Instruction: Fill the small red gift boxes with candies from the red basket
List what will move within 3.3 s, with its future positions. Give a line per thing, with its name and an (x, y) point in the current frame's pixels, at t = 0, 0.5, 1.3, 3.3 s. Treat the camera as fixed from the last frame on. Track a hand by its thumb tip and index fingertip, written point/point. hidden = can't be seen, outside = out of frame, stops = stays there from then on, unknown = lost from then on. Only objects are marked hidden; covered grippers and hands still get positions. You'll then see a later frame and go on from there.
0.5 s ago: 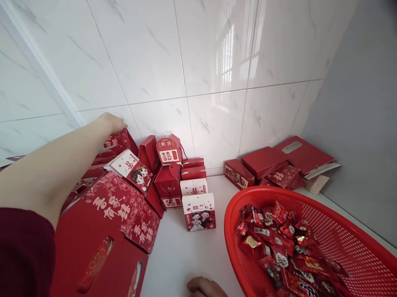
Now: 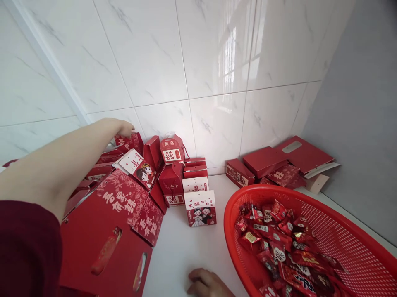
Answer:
white and red cartoon couple gift box: (200, 209) (200, 209) (201, 213) (70, 149)
left hand: (136, 136)/(134, 132) (156, 137)/(158, 132) (213, 205)/(211, 196) (195, 156)/(200, 148)

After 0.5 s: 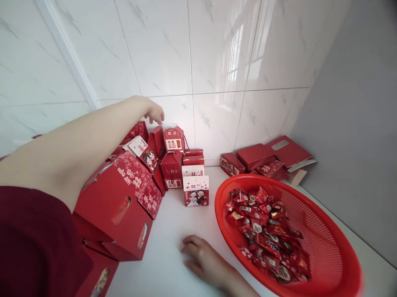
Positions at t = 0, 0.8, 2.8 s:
white and red cartoon couple gift box: (196, 191) (195, 195) (95, 127)
left hand: (161, 126)/(162, 123) (206, 187)/(205, 180) (194, 144)/(199, 138)

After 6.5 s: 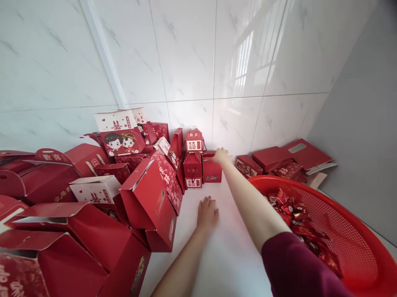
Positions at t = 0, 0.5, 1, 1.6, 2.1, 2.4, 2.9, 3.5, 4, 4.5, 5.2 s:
red gift box with window: (212, 169) (220, 168) (179, 166) (89, 164) (89, 164) (81, 177) (108, 107) (112, 126) (122, 121) (123, 125) (105, 133)
right hand: (214, 154)/(215, 148) (226, 153)/(227, 155) unknown

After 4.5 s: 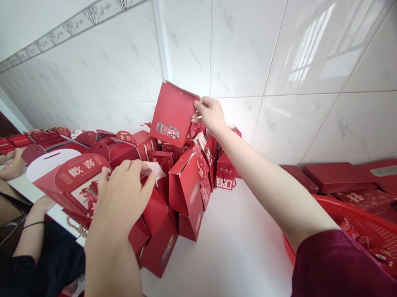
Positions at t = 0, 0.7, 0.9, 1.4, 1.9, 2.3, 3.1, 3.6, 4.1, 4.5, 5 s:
red gift box with window: (174, 115) (159, 120) (160, 119) (159, 127) (177, 125) stops
red gift box with window: (242, 161) (242, 161) (242, 161) (242, 161) (242, 161) (247, 163) (232, 114) (136, 120) (141, 131) (163, 144) (163, 144)
left hand: (153, 172)/(151, 172) (159, 180)/(160, 167) (159, 180)/(160, 168) (159, 180)/(159, 171) (252, 265)/(245, 269) (243, 222)/(241, 228) (244, 227)/(243, 232) (245, 230)/(243, 234) (245, 229)/(243, 234) (240, 227)/(241, 231) (239, 223)/(243, 229)
right hand: (195, 102)/(199, 108) (175, 95)/(175, 104) (173, 97)/(174, 105) (168, 115)/(178, 117) (250, 136)/(247, 137) (252, 157)/(254, 152) (257, 88)/(264, 94) (146, 93)/(161, 99) (151, 117)/(153, 102) (250, 187)/(241, 177) outside

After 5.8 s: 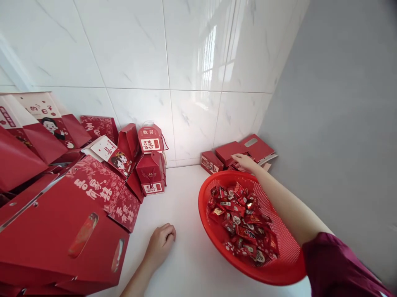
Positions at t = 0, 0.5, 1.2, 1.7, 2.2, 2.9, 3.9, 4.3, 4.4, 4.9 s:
red gift box with window: (230, 153) (225, 150) (160, 243) (168, 228) (172, 223) (161, 237) (214, 190) (180, 217) (179, 213) (160, 241)
left hand: (171, 235)/(173, 241) (171, 236)/(176, 235) (142, 241)/(160, 226) (163, 226)/(161, 217) (163, 236)/(164, 210) (140, 228)/(149, 221) (176, 230)/(182, 230) (165, 225)/(169, 221) (152, 221)/(157, 217) (138, 239)/(149, 220)
right hand: (232, 158)/(232, 159) (238, 150)/(234, 146) (170, 235)/(180, 207) (183, 216)/(173, 215) (183, 212)/(181, 218) (181, 226)/(186, 210) (229, 207)/(231, 221) (216, 212)/(215, 221) (217, 212)/(215, 223) (183, 230)/(179, 223)

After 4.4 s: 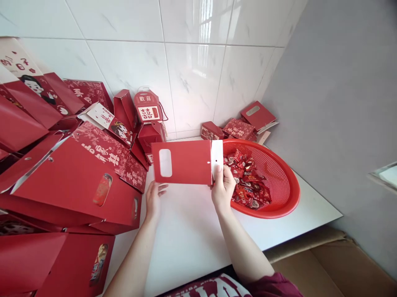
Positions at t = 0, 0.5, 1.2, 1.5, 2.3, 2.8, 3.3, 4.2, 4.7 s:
red gift box with window: (186, 163) (168, 194) (167, 199) (168, 202) (169, 206) (170, 201) (167, 200) (169, 200) (172, 200)
left hand: (158, 183)/(162, 181) (148, 193)/(156, 180) (145, 194)/(151, 185) (150, 195)/(159, 189) (160, 195)/(165, 191) (159, 197)/(164, 197) (149, 196)/(160, 198) (150, 197)/(150, 204) (152, 195)/(154, 203)
right hand: (217, 168)/(215, 178) (187, 185)/(183, 179) (181, 187)/(177, 190) (181, 187)/(177, 191) (177, 202)/(169, 197) (177, 197)/(171, 186) (180, 193)/(172, 187) (186, 190)/(185, 185) (192, 186)/(183, 182)

